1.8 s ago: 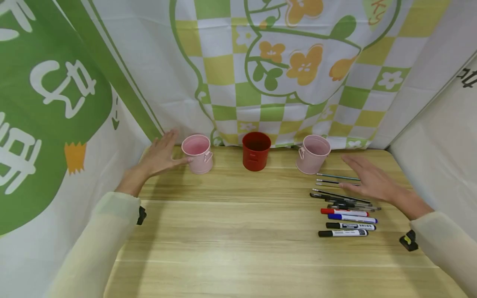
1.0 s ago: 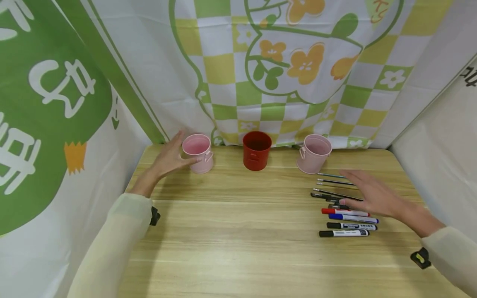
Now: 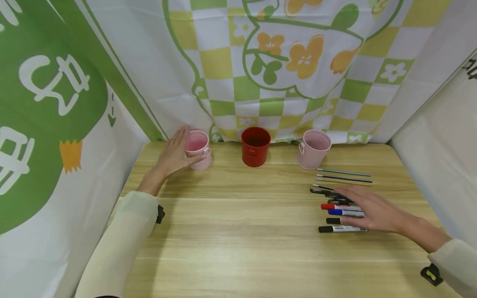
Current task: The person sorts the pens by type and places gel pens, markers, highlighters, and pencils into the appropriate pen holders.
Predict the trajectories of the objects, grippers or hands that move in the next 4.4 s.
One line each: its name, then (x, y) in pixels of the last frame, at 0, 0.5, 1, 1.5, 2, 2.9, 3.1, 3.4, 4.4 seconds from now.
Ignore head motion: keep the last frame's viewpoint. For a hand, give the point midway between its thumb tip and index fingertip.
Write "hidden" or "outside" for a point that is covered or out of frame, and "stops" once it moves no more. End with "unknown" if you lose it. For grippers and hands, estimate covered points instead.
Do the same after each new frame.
white marker with black cap: (343, 229) (343, 229) (343, 229) (343, 229) (343, 229) (343, 228) (343, 227) (343, 226) (340, 219)
right hand: (328, 203) (327, 214) (325, 223) (325, 226) (326, 230) (325, 228) (325, 227) (325, 225) (322, 218)

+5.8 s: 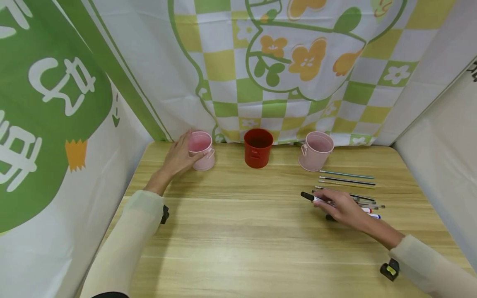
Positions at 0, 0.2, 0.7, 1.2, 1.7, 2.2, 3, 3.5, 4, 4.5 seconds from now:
white marker with black cap: (320, 201) (318, 199) (313, 194) (303, 187) (291, 180) (284, 175) (267, 165) (255, 158) (245, 150) (237, 141)
right hand: (306, 201) (303, 199) (297, 194) (288, 188) (277, 181) (270, 174) (255, 166) (244, 159) (234, 147) (227, 137)

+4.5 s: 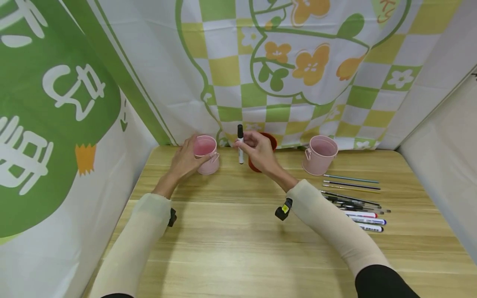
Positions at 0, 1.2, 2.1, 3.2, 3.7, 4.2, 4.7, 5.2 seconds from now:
white marker with black cap: (241, 145) (223, 130) (214, 140) (209, 151) stops
right hand: (231, 141) (216, 127) (209, 135) (211, 139) (214, 142) (224, 144) (232, 154) (241, 163)

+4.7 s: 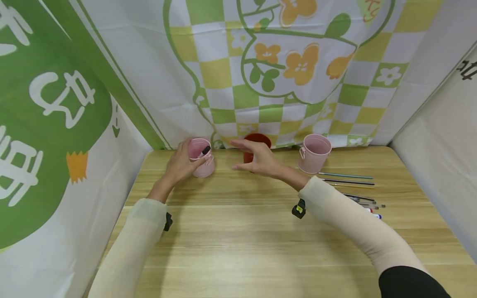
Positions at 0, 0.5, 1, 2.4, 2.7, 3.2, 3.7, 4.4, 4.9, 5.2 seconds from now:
right hand: (226, 155) (235, 164) (246, 170) (286, 190) (295, 195) (305, 203) (314, 208) (325, 215) (331, 218) (332, 219)

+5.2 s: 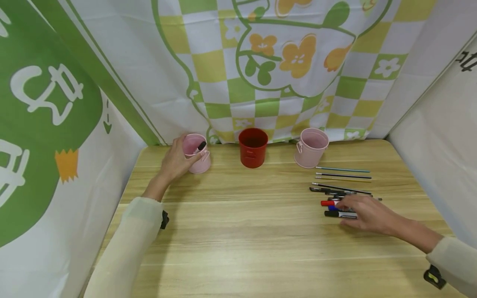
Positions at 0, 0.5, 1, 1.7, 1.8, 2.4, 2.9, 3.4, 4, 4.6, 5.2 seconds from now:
white marker with black cap and dark label: (347, 214) (347, 215) (347, 215) (348, 216) (348, 216) (347, 212) (344, 210) (338, 206) (329, 199) (322, 192) (311, 183)
right hand: (330, 214) (331, 215) (332, 216) (330, 216) (330, 215) (329, 212) (325, 210) (318, 205) (310, 199) (304, 192) (294, 184)

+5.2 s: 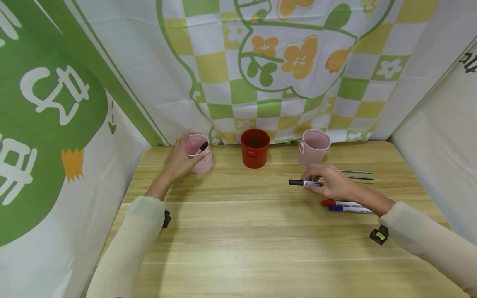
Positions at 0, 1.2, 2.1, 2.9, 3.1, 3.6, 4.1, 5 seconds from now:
white marker with black cap and dark label: (312, 183) (282, 160) (262, 152) (244, 142) (240, 140) (231, 134) (221, 130) (205, 141)
right hand: (296, 184) (270, 160) (250, 146) (235, 139) (232, 137) (224, 130) (215, 126) (201, 136)

